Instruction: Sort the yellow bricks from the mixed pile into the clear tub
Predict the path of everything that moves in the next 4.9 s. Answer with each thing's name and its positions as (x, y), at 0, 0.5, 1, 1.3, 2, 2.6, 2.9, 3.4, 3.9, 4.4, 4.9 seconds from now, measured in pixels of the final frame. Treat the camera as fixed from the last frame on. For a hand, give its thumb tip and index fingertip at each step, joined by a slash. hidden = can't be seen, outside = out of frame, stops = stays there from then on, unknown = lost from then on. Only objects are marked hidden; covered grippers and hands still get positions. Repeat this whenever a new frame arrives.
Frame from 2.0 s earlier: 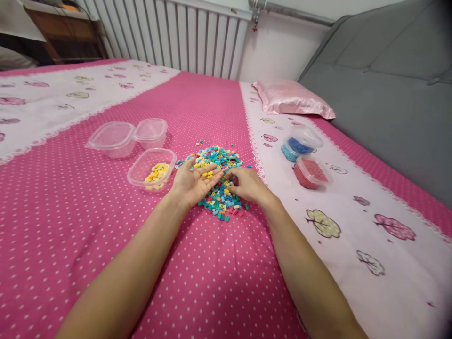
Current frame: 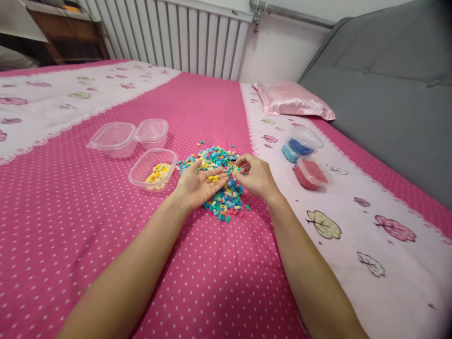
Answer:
handful of yellow bricks: (213, 179) (220, 182) (206, 174) (206, 175) (208, 175) (215, 181) (225, 188) (214, 181) (210, 179) stops
left hand: (203, 161)/(223, 169) (210, 163)/(230, 171) (194, 157)/(210, 159) (194, 157)/(211, 159) (196, 158)/(213, 160) (205, 161)/(224, 166) (218, 165)/(234, 170) (209, 165)/(225, 168) (204, 163)/(218, 164) stops
right hand: (235, 173)/(235, 167) (227, 171)/(227, 161) (235, 183)/(228, 179) (232, 191)/(223, 185) (230, 191)/(224, 187) (232, 172)/(232, 167) (231, 171)/(232, 164) (236, 171)/(235, 166) (236, 199)/(234, 194) (238, 199)/(236, 196) (238, 201)/(235, 198)

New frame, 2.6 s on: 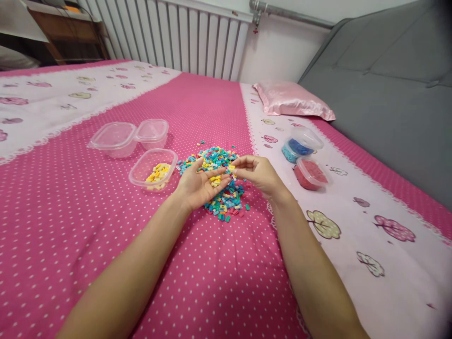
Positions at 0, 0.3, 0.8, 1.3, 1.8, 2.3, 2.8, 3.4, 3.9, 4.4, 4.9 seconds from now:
handful of yellow bricks: (215, 181) (225, 187) (215, 181) (211, 179) (211, 178) (211, 178) (213, 180) (219, 182) stops
left hand: (206, 161)/(224, 166) (218, 165)/(234, 170) (209, 165)/(225, 168) (204, 163)/(218, 163) (204, 161)/(219, 165) (205, 162)/(219, 164) (206, 164)/(223, 168) (210, 165)/(229, 169) (206, 163)/(224, 168) (206, 164)/(224, 169) (208, 163)/(228, 170)
right hand: (232, 172)/(232, 167) (231, 171)/(232, 164) (236, 171)/(235, 166) (236, 199)/(234, 194) (238, 199)/(236, 196) (238, 201)/(235, 198) (233, 172)/(233, 168) (232, 167)/(227, 159) (242, 209)/(236, 206) (236, 194)/(236, 193) (232, 168)/(231, 165)

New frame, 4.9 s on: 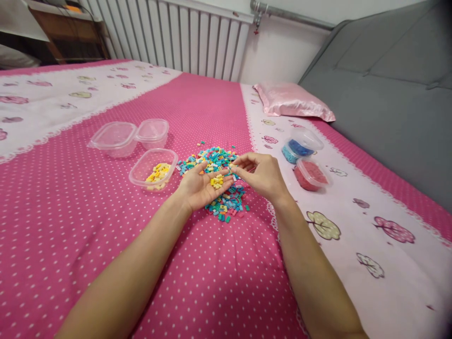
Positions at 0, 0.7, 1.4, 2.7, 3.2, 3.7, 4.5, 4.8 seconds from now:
left hand: (209, 164)/(229, 170) (201, 159)/(220, 164) (201, 161)/(219, 165) (206, 162)/(228, 170) (201, 159)/(220, 165) (202, 159)/(221, 165) (201, 160)/(222, 166) (205, 162)/(226, 167)
right hand: (233, 169)/(232, 166) (233, 183)/(231, 182) (234, 187)/(234, 187) (234, 163)/(230, 159) (229, 214)/(220, 209) (231, 210)/(227, 208) (226, 194)/(222, 190) (227, 170)/(227, 164)

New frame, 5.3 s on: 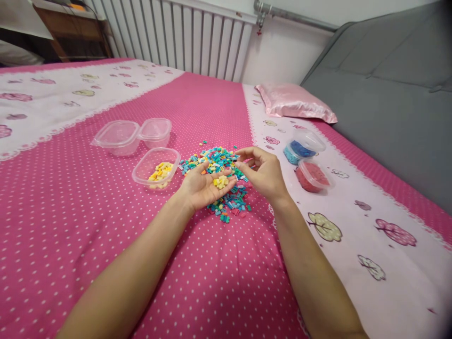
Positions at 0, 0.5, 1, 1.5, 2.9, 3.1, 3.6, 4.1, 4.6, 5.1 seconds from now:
handful of yellow bricks: (221, 182) (207, 172) (210, 175) (221, 180) (210, 173) (210, 174) (210, 174) (211, 175) (218, 178) (145, 148)
left hand: (211, 164)/(231, 171) (193, 154)/(214, 159) (199, 157)/(218, 161) (211, 162)/(232, 167) (197, 155)/(216, 160) (197, 156)/(217, 160) (199, 156)/(218, 161) (199, 157)/(220, 162) (208, 160)/(227, 163) (115, 121)/(147, 126)
right hand: (237, 164)/(234, 154) (227, 207)/(217, 204) (225, 197)/(221, 196) (233, 171)/(229, 164) (232, 200)/(228, 201) (234, 196)/(228, 198) (229, 207)/(222, 202) (229, 185)/(223, 181) (232, 166)/(229, 154) (233, 163)/(232, 154)

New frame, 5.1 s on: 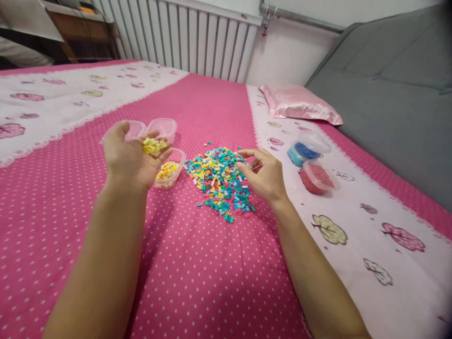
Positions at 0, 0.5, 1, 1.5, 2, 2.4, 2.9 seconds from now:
handful of yellow bricks: (153, 147) (167, 171) hidden hidden hidden hidden hidden
left hand: (127, 120)/(156, 126) (139, 115)/(170, 137) (220, 153)/(216, 140) (196, 224)/(190, 195) (148, 260)/(141, 226) (147, 259)/(138, 226) (149, 254)/(141, 225)
right hand: (238, 163)/(237, 154) (238, 164)/(237, 156) (263, 166)/(259, 158) (269, 198)/(271, 186) (274, 235)/(284, 219) (283, 234)/(284, 221) (285, 232)/(286, 221)

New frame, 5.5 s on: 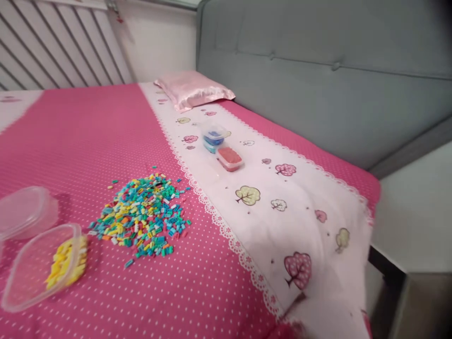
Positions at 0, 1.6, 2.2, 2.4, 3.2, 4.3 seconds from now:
pile of mixed colored bricks: (141, 217) (140, 218) (156, 217) (158, 219) (139, 215) (127, 201)

